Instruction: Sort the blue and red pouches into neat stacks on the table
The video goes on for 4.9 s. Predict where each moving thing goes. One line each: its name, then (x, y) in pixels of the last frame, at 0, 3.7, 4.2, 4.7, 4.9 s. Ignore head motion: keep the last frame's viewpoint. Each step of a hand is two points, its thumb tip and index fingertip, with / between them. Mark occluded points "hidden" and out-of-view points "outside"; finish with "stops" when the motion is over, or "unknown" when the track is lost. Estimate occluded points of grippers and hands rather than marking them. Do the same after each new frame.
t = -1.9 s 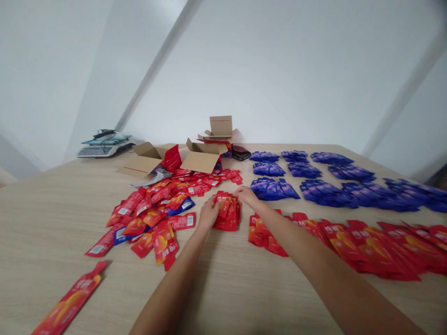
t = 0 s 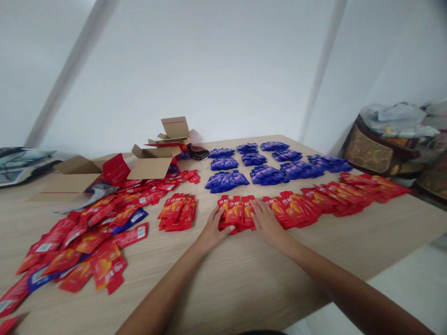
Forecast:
fanned stack of red pouches: (237, 213) (233, 210) (234, 209) (230, 211) (230, 207)
left hand: (233, 227)/(225, 209) (220, 204)/(223, 201) (225, 207)/(224, 202) (231, 239)/(217, 211) (227, 225)/(219, 204)
right hand: (254, 213)/(251, 201) (235, 201)/(239, 194) (229, 192)/(233, 194) (242, 200)/(242, 202) (241, 204)/(241, 207)

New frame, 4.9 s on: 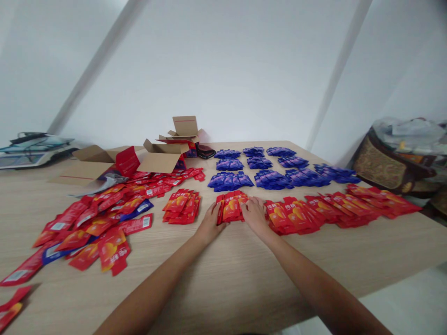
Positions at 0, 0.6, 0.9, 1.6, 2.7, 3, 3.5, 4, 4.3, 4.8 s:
left hand: (228, 224)/(222, 203) (229, 194)/(233, 193) (235, 195)/(239, 192) (224, 202)/(224, 197) (219, 203)/(220, 198) (229, 211)/(222, 197) (231, 213)/(221, 195) (220, 203)/(217, 196) (220, 203)/(217, 196) (215, 200)/(214, 195)
right hand: (243, 205)/(243, 208) (243, 199)/(241, 195) (241, 198)/(240, 195) (245, 200)/(245, 194) (250, 200)/(247, 196) (240, 202)/(238, 198) (229, 199)/(229, 199) (241, 199)/(241, 202) (246, 195)/(246, 198) (252, 195)/(250, 198)

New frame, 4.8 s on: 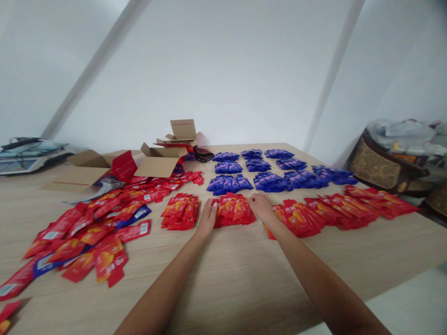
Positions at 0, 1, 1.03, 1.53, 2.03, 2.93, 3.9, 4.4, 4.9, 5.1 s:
small bunch of red pouches: hidden hidden hidden hidden hidden (240, 226) (239, 243) (237, 243) (235, 274) (242, 274)
red mango pouch: hidden hidden hidden hidden hidden hidden hidden hidden (189, 239) (195, 252)
right hand: (252, 199)/(250, 202) (242, 225)/(248, 232) (242, 225)/(248, 232) (242, 226)/(250, 234) (245, 226)/(252, 233) (250, 213)/(246, 211) (236, 242)/(233, 233) (232, 251)/(226, 239) (233, 273)/(233, 250) (247, 261)/(243, 244)

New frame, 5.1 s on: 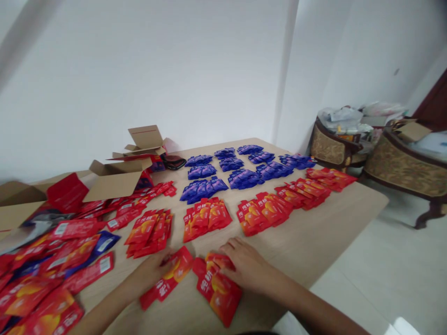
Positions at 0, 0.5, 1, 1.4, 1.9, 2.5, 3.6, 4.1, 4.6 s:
wide stack of red pouches: (262, 212) (264, 209) (259, 209) (259, 203) (258, 200) stops
red mango pouch: (168, 276) (174, 265) stops
left hand: (179, 260)/(179, 257) (263, 243)/(266, 217) (268, 230)/(270, 213) (265, 222)/(267, 206) (268, 216)/(265, 202) (262, 217)/(248, 197) (302, 210)/(293, 189) (308, 208)/(300, 189) (303, 203)/(295, 185)
right hand: (223, 270)/(219, 253) (292, 230)/(292, 210) (281, 225)/(286, 211) (277, 219)/(283, 205) (276, 214)/(280, 201) (271, 195)/(276, 186) (327, 188)/(329, 186) (316, 186)/(322, 184) (311, 185)/(317, 181)

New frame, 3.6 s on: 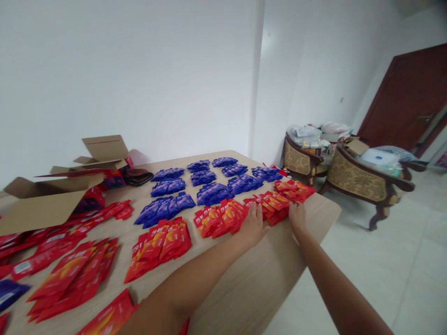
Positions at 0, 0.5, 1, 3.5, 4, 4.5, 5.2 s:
overlapping batch of red pouches: (271, 207) (270, 205) (267, 201) (258, 204) stops
pair of red pouches: hidden hidden hidden hidden hidden outside (122, 269)
left hand: (268, 228)/(260, 205) (275, 224)/(268, 204) (270, 219)/(263, 201) (88, 250)/(99, 235) (69, 255)/(57, 256) (0, 260)/(7, 256) (112, 259)/(119, 258)
right hand: (291, 202)/(293, 199) (282, 201)/(288, 198) (278, 199)/(284, 195) unknown

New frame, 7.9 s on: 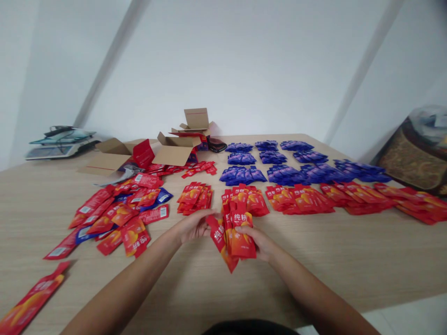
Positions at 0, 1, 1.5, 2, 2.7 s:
red mango pouch: (148, 181) (143, 182) (138, 191) (208, 212) hidden
left hand: (219, 216)/(223, 221) (155, 195)/(146, 191) (140, 193)/(137, 196) (208, 210)/(209, 208) (161, 221)/(164, 208)
right hand: (235, 229)/(231, 225) (229, 239)/(235, 219) (228, 239)/(233, 223) (237, 225)/(237, 218) (241, 224)/(237, 223)

